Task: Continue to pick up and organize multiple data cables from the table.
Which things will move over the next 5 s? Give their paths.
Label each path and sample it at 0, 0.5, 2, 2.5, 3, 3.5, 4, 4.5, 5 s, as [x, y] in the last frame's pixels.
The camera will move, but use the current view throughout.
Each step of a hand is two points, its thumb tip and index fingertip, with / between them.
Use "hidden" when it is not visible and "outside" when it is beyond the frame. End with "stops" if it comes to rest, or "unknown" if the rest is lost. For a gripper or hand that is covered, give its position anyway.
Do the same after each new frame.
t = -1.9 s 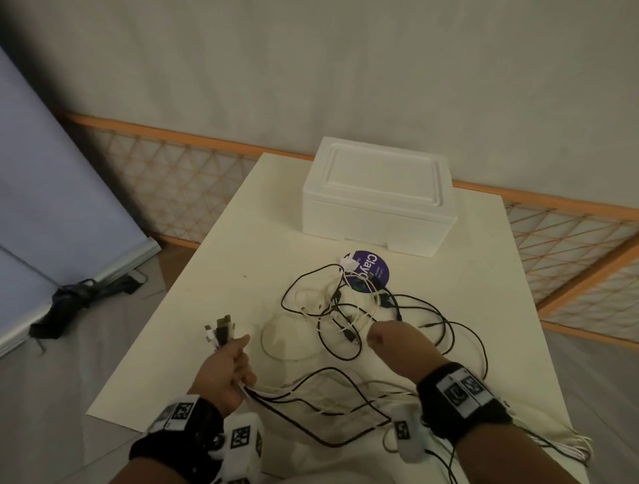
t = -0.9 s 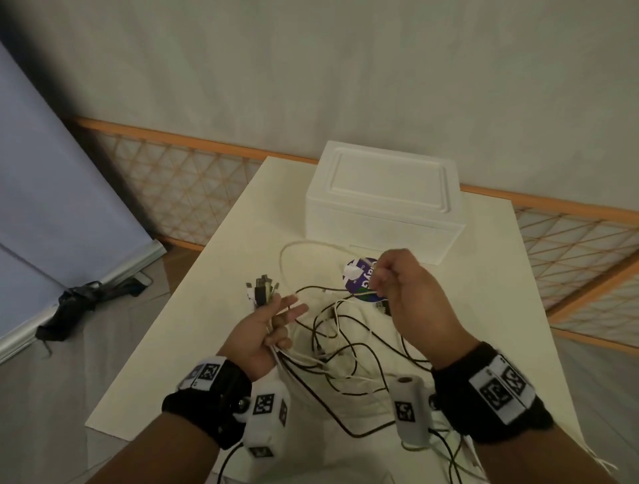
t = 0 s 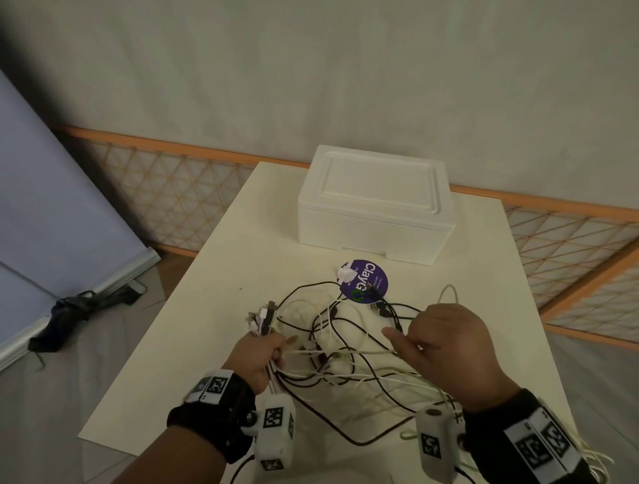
bundle of black and white data cables: [305, 377] [297, 355] [298, 341] [294, 360] [307, 399] [266, 375] [269, 363] [295, 338] [279, 344]
white data cable: [344, 352] [366, 358] hidden hidden hidden hidden hidden hidden hidden
dark gray data cable: [305, 286] [305, 286] [305, 286] [305, 286] [305, 286] [270, 272] [254, 257] [265, 250] [247, 307]
left hand: [282, 346]/[278, 341] [252, 299]/[253, 296] [287, 271]/[298, 304] [162, 274]/[166, 319] [247, 348]/[233, 355] [245, 317]/[243, 345] [254, 303]/[262, 318] [302, 283]/[310, 277] [248, 272]/[243, 290]
right hand: [389, 324]/[423, 351] [464, 375]/[493, 382] [302, 372]/[311, 297] [431, 393]/[422, 386] [388, 370]/[395, 355] [316, 337]/[327, 331] [326, 304]/[329, 306] [294, 265]/[290, 258] [284, 319]/[293, 319]

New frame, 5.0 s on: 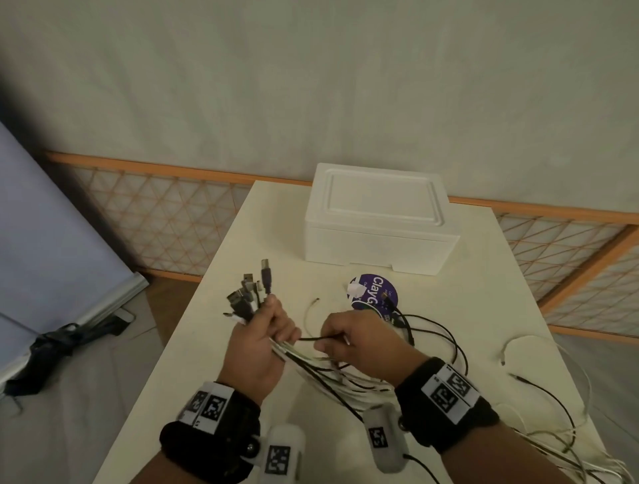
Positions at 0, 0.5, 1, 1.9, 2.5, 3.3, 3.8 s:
bundle of black and white data cables: [315, 369] [291, 388] [308, 382] [315, 391] [299, 363] [318, 424] [312, 402]
dark gray data cable: [312, 339] [326, 342] hidden hidden hidden hidden hidden
short white data cable: [307, 314] [307, 314] [307, 314] [307, 314] [307, 314] [307, 314] [316, 337]
left hand: [274, 296]/[273, 317] [196, 313]/[188, 343] [299, 310]/[302, 341] [319, 343]/[325, 355] [269, 291]/[260, 330] [243, 355]/[230, 379] [248, 332]/[236, 361]
right hand: [314, 343]/[321, 341] [409, 301]/[425, 305] [289, 326]/[292, 266] [271, 345]/[268, 325] [315, 387]/[310, 380] [435, 444]/[430, 391] [382, 338]/[381, 341]

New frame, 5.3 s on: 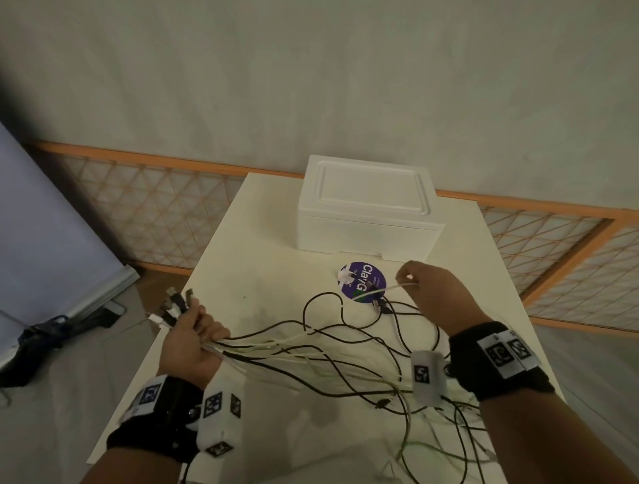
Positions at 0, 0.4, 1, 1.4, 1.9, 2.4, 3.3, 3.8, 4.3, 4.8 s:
bundle of black and white data cables: [290, 357] [291, 354] [316, 386] [327, 369] [331, 371] [322, 365] [310, 369] [304, 354] [344, 390] [338, 392]
black data cable: [347, 340] [347, 340] [347, 340] [403, 303] [399, 303] [381, 262] hidden hidden hidden hidden
black data cable: [334, 314] [334, 314] [334, 314] [334, 314] [334, 314] [334, 314] [334, 314] [334, 314] [334, 314] [411, 328]
left hand: [197, 297]/[198, 315] [272, 287]/[271, 323] [252, 312]/[244, 342] [286, 301]/[276, 323] [292, 303]/[280, 327] [298, 296]/[313, 302] [247, 297]/[252, 318] [292, 300]/[304, 320] [262, 329]/[262, 351] [288, 326]/[291, 349]
right hand: [401, 280]/[399, 280] [296, 373]/[304, 299] [381, 362]/[388, 352] [402, 315]/[402, 322] [401, 329]/[400, 314] [391, 278]/[395, 279] [406, 409]/[413, 353] [324, 379]/[319, 370] [432, 429]/[430, 401] [406, 330]/[417, 333]

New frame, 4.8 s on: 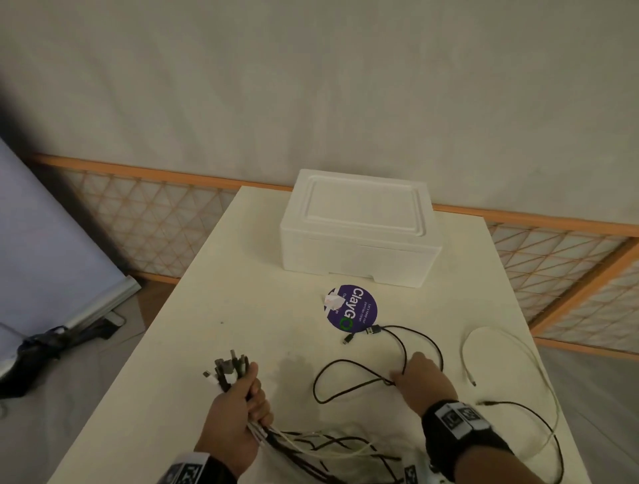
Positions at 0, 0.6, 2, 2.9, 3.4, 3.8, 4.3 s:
bundle of black and white data cables: [305, 446] [330, 432] [311, 425] [321, 440] [311, 426] [311, 412] [298, 404]
black data cable: [384, 380] [374, 383] [401, 307] [386, 351] [385, 359] [346, 361] [374, 364]
left hand: [256, 364]/[253, 393] [305, 345]/[320, 351] [267, 355]/[251, 374] [304, 353]/[280, 373] [302, 346]/[292, 347] [237, 317]/[234, 333] [174, 323]/[176, 344]
right hand: [395, 366]/[408, 370] [374, 348]/[364, 336] [381, 355]/[377, 347] [307, 383]/[306, 376] [311, 359]/[316, 363] [397, 371]/[410, 375] [523, 390]/[534, 377]

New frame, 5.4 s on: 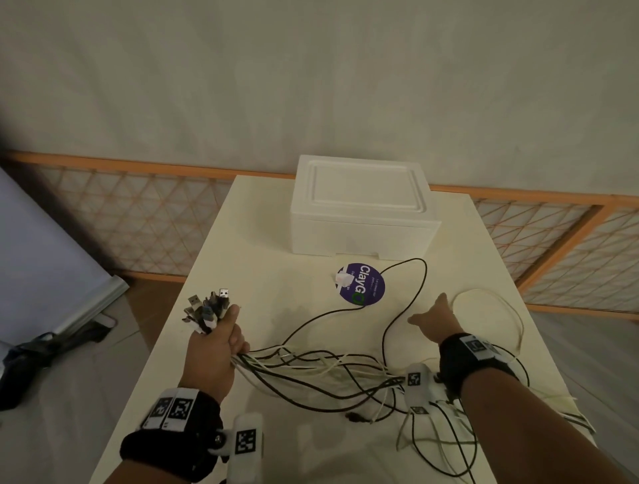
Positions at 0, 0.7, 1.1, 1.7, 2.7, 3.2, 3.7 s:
bundle of black and white data cables: [310, 371] [319, 362] [323, 373] [320, 365] [320, 346] [321, 343] [322, 340]
black data cable: [384, 274] [320, 256] [315, 316] hidden hidden hidden hidden
left hand: [234, 306]/[226, 330] [293, 294]/[296, 290] [265, 297]/[264, 322] [275, 289]/[271, 296] [180, 278]/[182, 305] [143, 253]/[166, 277] [177, 242]/[189, 253]
right hand: [409, 318]/[446, 297] [326, 300]/[321, 305] [374, 307]/[388, 322] [351, 322]/[356, 278] [435, 371]/[438, 353] [422, 397]/[420, 382] [429, 387]/[442, 374]

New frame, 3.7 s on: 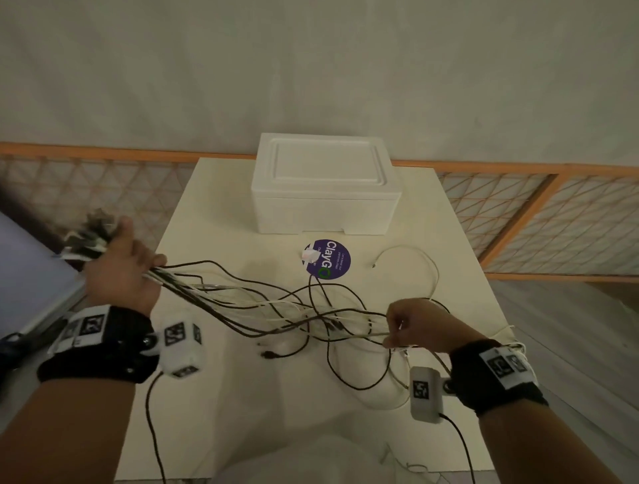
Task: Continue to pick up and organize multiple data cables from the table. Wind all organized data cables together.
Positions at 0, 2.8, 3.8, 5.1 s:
bundle of black and white data cables: [280, 309] [271, 301] [276, 294] [263, 298]
left hand: [122, 220]/[137, 232] [122, 212]/[122, 245] [35, 209]/[57, 226] [261, 267]/[257, 280]
right hand: [385, 347]/[396, 334] [352, 289]/[365, 256] [439, 349]/[468, 329] [262, 309]/[271, 311]

